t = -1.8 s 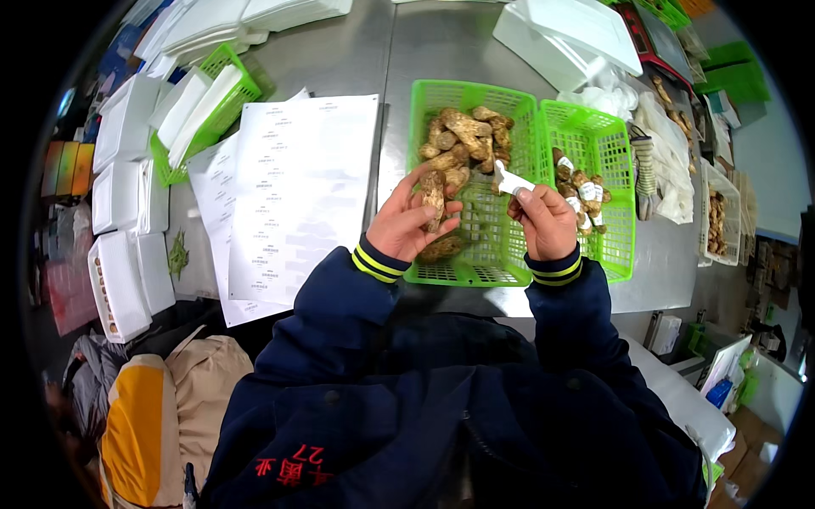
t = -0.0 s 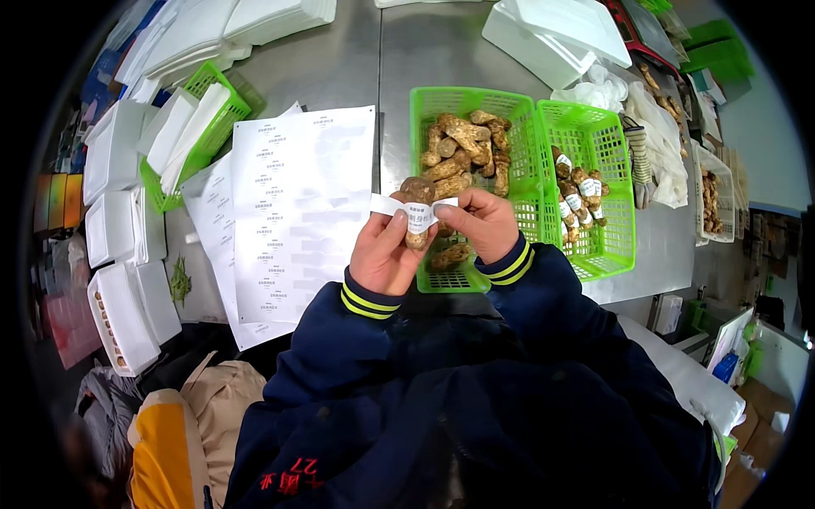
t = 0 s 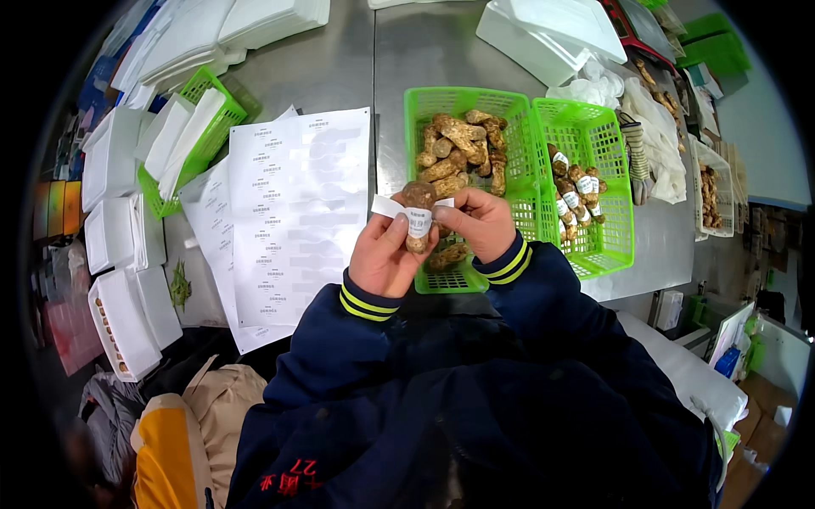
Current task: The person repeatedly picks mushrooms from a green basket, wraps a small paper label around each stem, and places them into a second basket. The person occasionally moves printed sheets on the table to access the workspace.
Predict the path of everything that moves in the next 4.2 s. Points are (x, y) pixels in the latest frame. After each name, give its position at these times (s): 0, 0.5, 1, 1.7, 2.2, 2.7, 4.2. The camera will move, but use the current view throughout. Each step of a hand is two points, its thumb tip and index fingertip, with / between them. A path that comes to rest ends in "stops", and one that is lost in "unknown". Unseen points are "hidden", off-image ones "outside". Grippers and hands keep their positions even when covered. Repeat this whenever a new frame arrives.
brown-capped mushroom: (418, 216) (424, 221) (430, 225) (416, 186) (418, 189) (425, 218) hidden
white paper label strip: (418, 220) (423, 227) (430, 232) (418, 190) (418, 191) (426, 219) hidden
left hand: (394, 217)/(410, 204) (400, 220)/(420, 206) (407, 223)/(424, 201) (399, 192)/(378, 171) (399, 197)/(399, 175) (415, 215)/(439, 187) (290, 310)/(277, 312)
right hand: (441, 214)/(447, 218) (439, 218)/(442, 220) (449, 215)/(415, 192) (417, 218)/(433, 196) (428, 225)/(432, 199) (456, 238)/(428, 233) (373, 270)/(386, 259)

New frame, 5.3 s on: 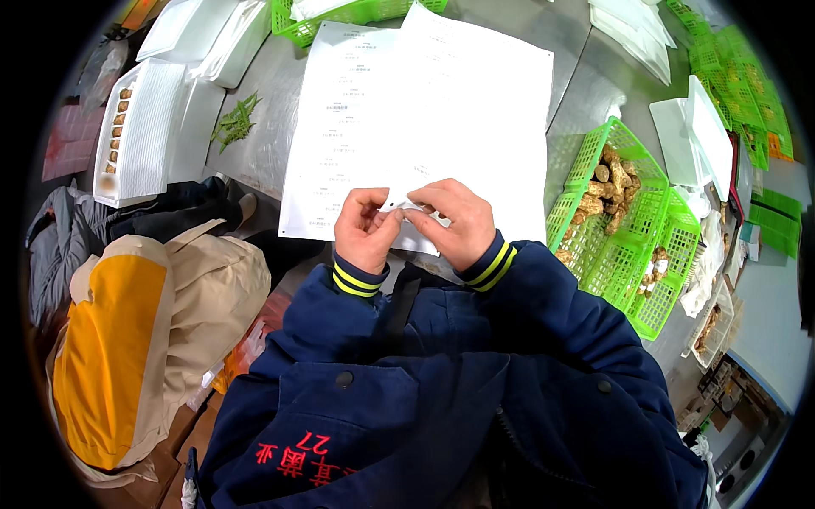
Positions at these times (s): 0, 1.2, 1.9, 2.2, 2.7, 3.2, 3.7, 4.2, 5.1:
thick tan mushroom: (565, 259) (565, 259) (565, 259) (565, 259) (578, 262) (583, 257) (613, 234) (611, 246) (620, 247)
white paper label strip: (414, 200) (441, 183) (526, 187) (570, 224) (656, 256) (648, 238) (645, 237) (620, 240) (623, 242)
left hand: (398, 213)/(386, 196) (387, 208)/(366, 179) (487, 208)/(490, 205) (534, 229)/(534, 225) (572, 257)/(583, 244) (582, 247)/(583, 236) (605, 237)/(604, 227) (610, 249)/(609, 220) (619, 239)/(616, 224)
right hand: (415, 216)/(416, 197) (456, 184)/(452, 180) (507, 238)/(516, 221) (594, 229)/(604, 209) (661, 270)/(658, 267) (660, 273)/(655, 268) (653, 272)/(647, 268) (637, 274)/(633, 267) (637, 274)/(633, 271)

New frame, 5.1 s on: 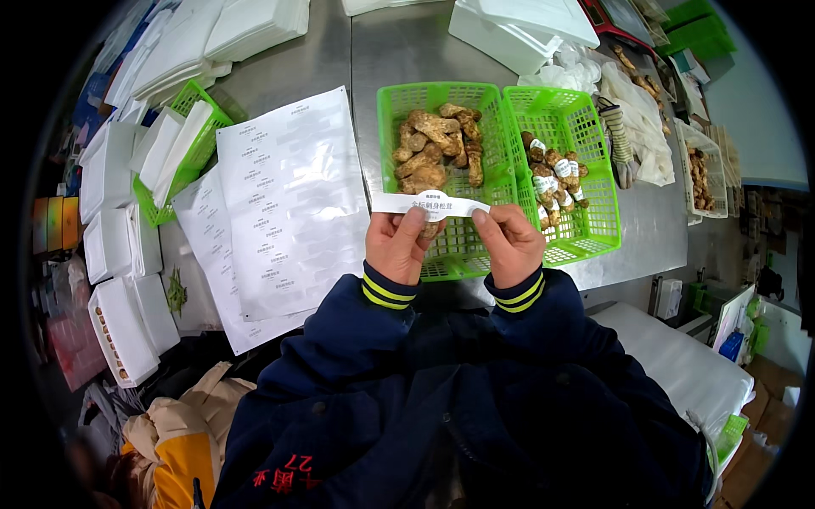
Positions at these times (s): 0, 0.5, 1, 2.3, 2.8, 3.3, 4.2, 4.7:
thick tan mushroom: (424, 214) (436, 214) (440, 221) (434, 202) (570, 188) hidden hidden hidden
white paper label strip: (430, 205) (432, 218) (435, 232) (438, 211) hidden hidden hidden hidden
partly used printed label sheet: (290, 201) (290, 201) (290, 201) (290, 201) (290, 201) (326, 171) (309, 187) (313, 184)
left hand: (413, 209)/(411, 193) (406, 214)/(431, 207) (412, 219)/(441, 201) (432, 216)/(441, 184) (340, 200)/(331, 186) (263, 218)/(233, 217) (273, 282)/(282, 272) (274, 286)/(284, 273)
right hand: (478, 219)/(478, 218) (461, 220)/(458, 219) (456, 226)/(454, 191) (466, 220)/(437, 212) (554, 188)/(564, 175) (487, 192)/(486, 177) (281, 281)/(285, 264) (290, 267)/(294, 266)

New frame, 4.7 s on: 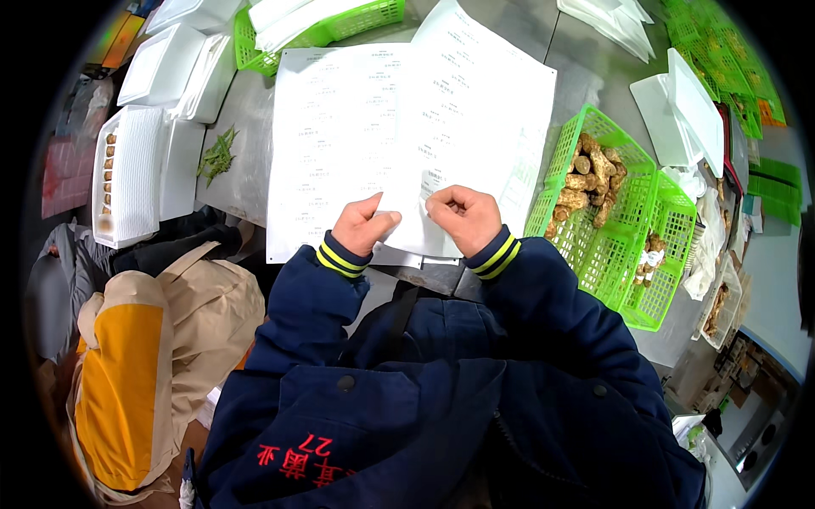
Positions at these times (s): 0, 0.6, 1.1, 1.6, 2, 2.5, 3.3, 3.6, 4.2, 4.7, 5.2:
short brown-capped mushroom: (555, 223) (555, 223) (555, 223) (555, 223) (565, 223) (579, 222) (567, 211) (566, 219) (564, 245) (569, 224) (575, 217)
white paper label strip: (430, 185) (454, 205) (506, 204) (627, 193) (654, 228) (639, 222) (564, 216) (563, 222) (555, 250) (564, 229) (573, 219)
left hand: (395, 214)/(409, 205) (440, 224)/(439, 214) (471, 217)/(473, 221) (543, 231)/(552, 206) (548, 235)/(545, 231) (579, 212)/(580, 201) (557, 207)/(562, 186) (553, 212)/(567, 202) (556, 239)/(567, 235) (558, 224)/(561, 220) (558, 218)/(554, 210)
right hand: (431, 206)/(429, 206) (467, 230)/(468, 221) (536, 211)/(554, 188) (648, 232)/(643, 228) (662, 256)/(658, 252) (657, 259)/(653, 253) (593, 240)/(589, 237) (584, 240)/(582, 235) (571, 248)/(570, 222) (574, 247)/(581, 231) (568, 248)/(587, 227)

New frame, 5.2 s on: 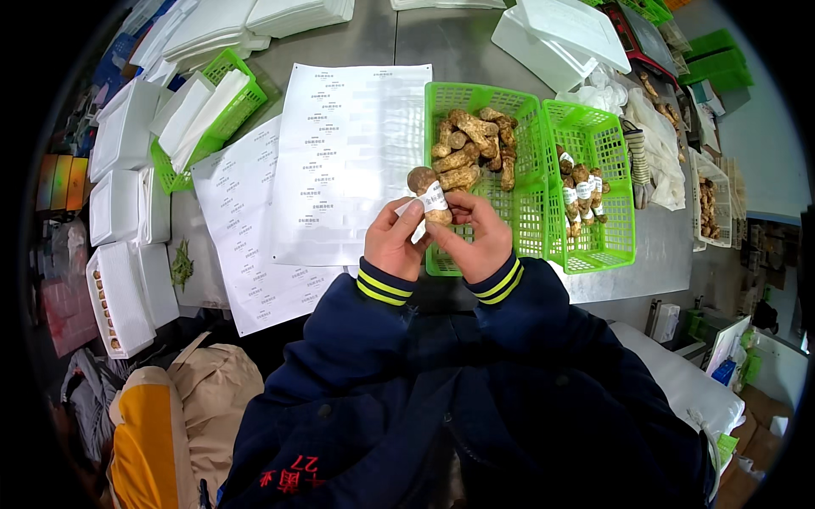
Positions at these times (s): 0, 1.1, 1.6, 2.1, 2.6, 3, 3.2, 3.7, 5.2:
short brown-capped mushroom: (430, 196) (567, 171) hidden hidden hidden hidden hidden hidden hidden
white paper label strip: (432, 199) (568, 170) hidden hidden hidden hidden hidden hidden hidden
white paper label strip: hidden hidden hidden (324, 209) (312, 193) (301, 202) (302, 207) (307, 214) (499, 162)
partly used printed label sheet: (352, 162) (352, 162) (352, 162) (355, 160) (333, 154) (326, 155) (327, 156) (337, 161) (351, 163)
left hand: (414, 206)/(416, 200) (440, 213)/(436, 190) (345, 222)/(339, 211) (292, 232)/(285, 227) (297, 243)/(295, 231) (303, 247)/(299, 239) (305, 246)/(298, 235) (305, 248)/(302, 234) (403, 201)/(392, 183)
right hand: (435, 228)/(450, 198) (578, 191)/(579, 181) (579, 183)/(581, 174) (370, 237)/(363, 225) (299, 241)/(296, 225) (300, 241)/(294, 227) (303, 241)/(295, 227) (311, 235)/(305, 227) (536, 189)/(538, 192)

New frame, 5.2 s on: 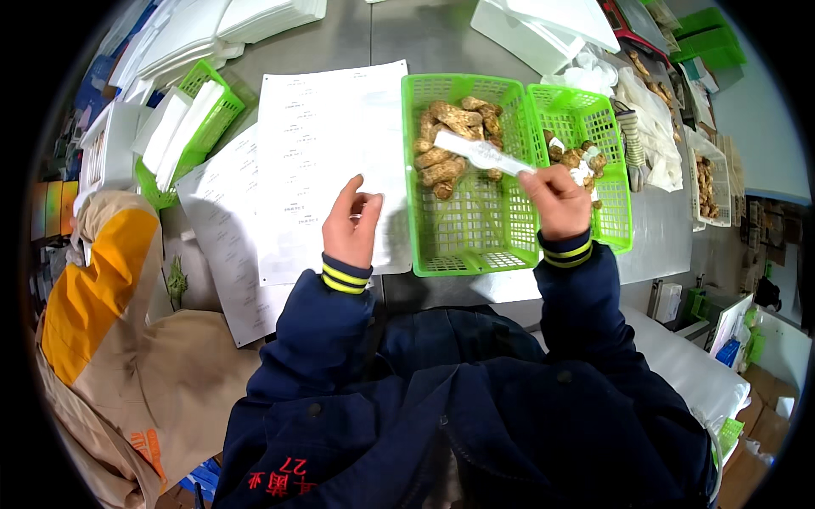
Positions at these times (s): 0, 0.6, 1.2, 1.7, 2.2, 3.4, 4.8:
mottled tan mushroom: (442, 172) (453, 161) (429, 208) (409, 204) (425, 202) (427, 173) (520, 194)
white paper label strip: (484, 154) (544, 151) (451, 185) (423, 200) (421, 211) (426, 182) (513, 198)
left hand: (385, 204)/(372, 185) (449, 174)/(452, 161) (415, 206)/(422, 183) (409, 210)/(407, 178) (401, 214)/(420, 200) (417, 187)/(417, 166) (451, 209)/(459, 187)
right hand: (522, 182)/(525, 185) (576, 190)/(574, 191) (498, 197)/(503, 203) (471, 208)/(478, 214) (459, 207)/(461, 212) (433, 212)/(451, 173) (527, 219)/(518, 204)

